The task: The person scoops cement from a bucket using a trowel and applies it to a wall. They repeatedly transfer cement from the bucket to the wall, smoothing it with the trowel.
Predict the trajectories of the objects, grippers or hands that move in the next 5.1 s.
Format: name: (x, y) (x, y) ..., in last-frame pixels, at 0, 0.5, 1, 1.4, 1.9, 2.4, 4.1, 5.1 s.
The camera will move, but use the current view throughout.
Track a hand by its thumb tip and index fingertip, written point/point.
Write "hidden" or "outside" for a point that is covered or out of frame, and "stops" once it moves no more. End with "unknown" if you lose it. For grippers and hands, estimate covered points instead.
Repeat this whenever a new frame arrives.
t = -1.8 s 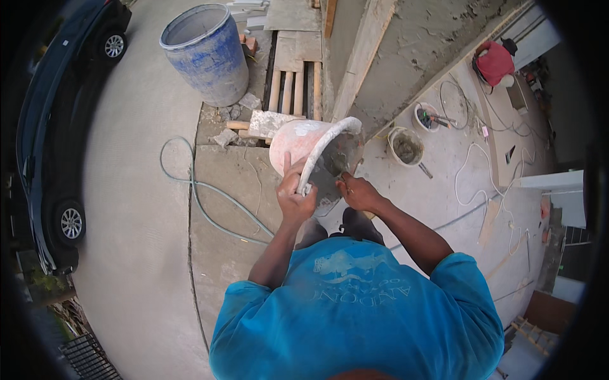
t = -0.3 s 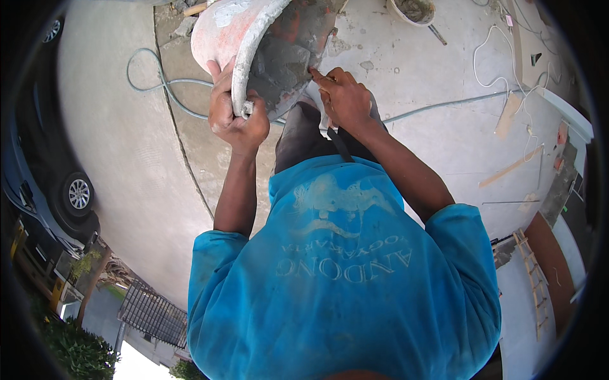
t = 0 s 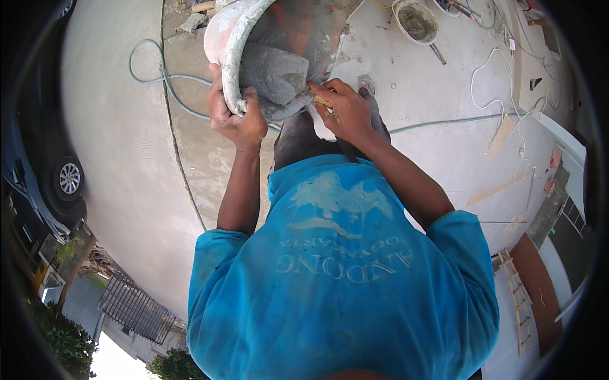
cement-crusted orange bucket: (274, 52) (309, 74) (307, 86) (296, 84) (296, 92) (298, 91) (297, 92) (317, 70)
metal trowel with wooden handle: (282, 79) (351, 66) (339, 34) (335, 21) (342, 20) (348, 19) (356, 9) (323, 78)
left hand: (247, 89)/(234, 76) (295, 91)/(281, 92) (292, 100)/(281, 101) (283, 111)/(274, 108) (283, 121)/(276, 120) (286, 121)/(278, 120) (284, 117)/(276, 117) (311, 70)/(300, 67)
right hand: (321, 106)/(310, 87) (375, 78)/(376, 69) (352, 43)/(354, 39) (347, 30)/(351, 28) (357, 31)/(359, 26) (358, 30)/(360, 26) (359, 19)/(361, 15) (342, 75)/(336, 73)

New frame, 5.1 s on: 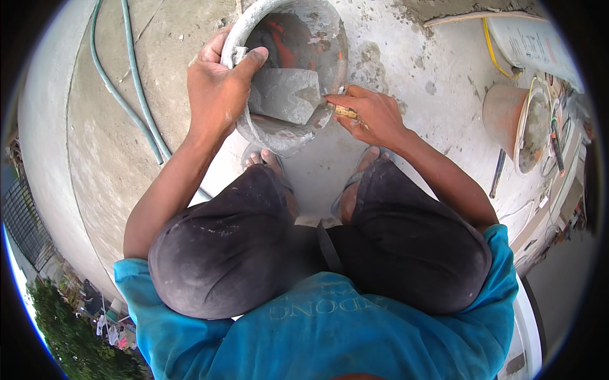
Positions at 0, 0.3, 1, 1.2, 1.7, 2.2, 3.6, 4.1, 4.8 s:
cement-crusted orange bucket: (287, 65) (273, 58) (275, 58) (278, 61) (278, 60) (283, 61) (250, 78) (208, 37) (183, 32)
metal trowel with wooden handle: (293, 97) (360, 61) (450, 26) outside (493, 8) (330, 66) (324, 76) (411, 48) outside
left hand: (266, 51)/(245, 30) (225, 44)/(214, 39) (219, 48)/(212, 44) (223, 50)/(215, 44) (226, 51)/(218, 44) (231, 44)/(221, 36) (200, 49)/(209, 33) (156, 73)/(159, 55) (156, 76)/(156, 68)
right hand: (341, 118)/(331, 102) (391, 104)/(395, 88) (454, 67)/(462, 62) (436, 29)/(443, 24) (490, 30)/(497, 28) (361, 123)/(374, 111) (384, 87)/(375, 78) (392, 83)/(397, 79) (344, 35)/(352, 31)

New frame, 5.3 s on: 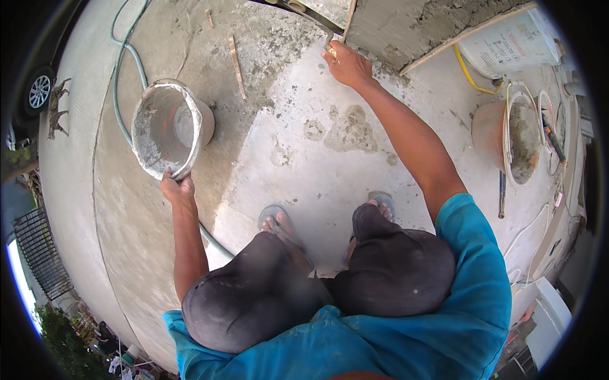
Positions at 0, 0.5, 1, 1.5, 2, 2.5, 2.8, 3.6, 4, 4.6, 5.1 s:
cement-crusted orange bucket: (172, 129) (166, 132) (165, 134) (161, 133) hidden hidden hidden hidden (176, 123) (146, 96) hidden
metal trowel with wooden handle: (316, 21) (275, 59) (247, 89) (275, 103) (377, 148) (368, 155) (368, 145) (381, 147) (388, 133) (283, 51) hidden
left hand: (167, 168)/(167, 163) (157, 165)/(162, 162) (148, 174)/(157, 169) (150, 166)/(155, 162) unknown
right hand: (326, 54)/(333, 47) (298, 84)/(302, 78) (278, 130)/(284, 115) (290, 157)/(294, 137) (370, 178)/(379, 173) (377, 141)/(387, 135) (379, 134)/(389, 127) (387, 145)/(398, 136) (399, 175)/(412, 161) (371, 80)/(354, 48) unknown

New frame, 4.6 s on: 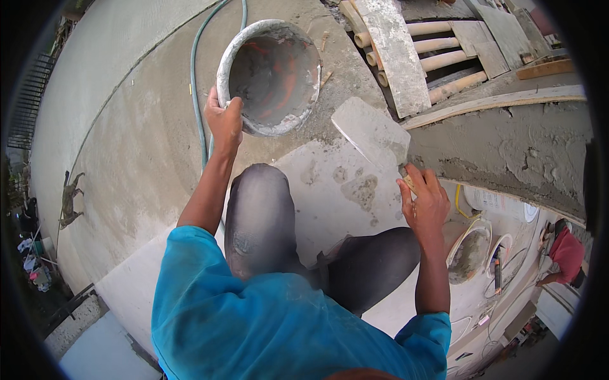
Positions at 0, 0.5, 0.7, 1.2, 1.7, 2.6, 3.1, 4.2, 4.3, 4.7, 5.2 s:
cement-crusted orange bucket: (269, 78) (336, 26) outside hidden hidden hidden hidden hidden hidden hidden hidden
metal trowel with wooden handle: (377, 139) (364, 55) (471, 92) hidden hidden hidden hidden hidden hidden hidden hidden
left hand: (238, 101)/(230, 83) (250, 111)/outside unknown
right hand: (403, 182)/(407, 165) (410, 121)/(403, 78) (480, 194)/(503, 120) unknown

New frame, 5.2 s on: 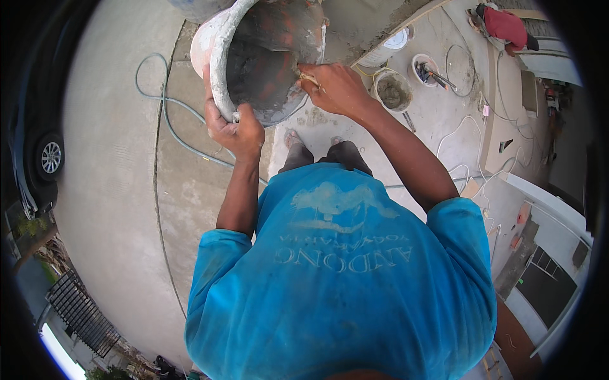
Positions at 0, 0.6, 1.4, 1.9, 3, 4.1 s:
cement-crusted orange bucket: (259, 55) (256, 59) (281, 84) (275, 90) (273, 94) (276, 96)
metal trowel with wooden handle: (274, 81) (292, 66) (381, 25) outside hidden outside
left hand: (240, 99)/(218, 77) (251, 102)/(247, 77) (261, 119)/(242, 107) (257, 125)/(240, 113) stops
right hand: (301, 85)/(299, 72) (331, 84)/(313, 69) (411, 73)/(414, 52) (442, 12)/(443, 4) unknown

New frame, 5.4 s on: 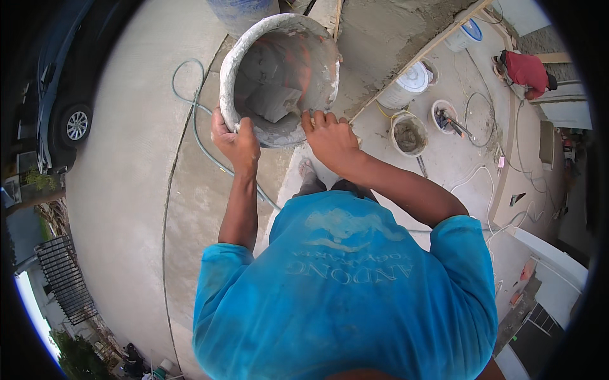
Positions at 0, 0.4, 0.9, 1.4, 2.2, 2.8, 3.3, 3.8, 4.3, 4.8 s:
cement-crusted orange bucket: (280, 80) (285, 74) (280, 69) (275, 112) (272, 123) (256, 94) (278, 115) (268, 83) (289, 83) (296, 95)
metal trowel with wooden handle: (276, 103) (296, 86) (297, 91) (319, 86) (335, 100) (360, 78) (349, 96) (379, 72) (340, 67) (334, 58)
left hand: (247, 119)/(235, 101) (272, 117)/(255, 83) (266, 116)/(243, 85) (223, 106)/(226, 89) (221, 103)/(232, 86) (209, 115)/(205, 93) (221, 117)/(227, 102) (231, 111)/(220, 89) (306, 109)/(253, 78) (340, 135)/(284, 89)
right hand: (318, 126)/(314, 108) (331, 118)/(322, 97) (326, 110)/(322, 94) (374, 98)/(372, 94) (389, 92)/(368, 85) (392, 115)/(394, 96) (395, 98)/(401, 93) (408, 110)/(412, 93) (364, 101)/(366, 84) (363, 93)/(363, 76)

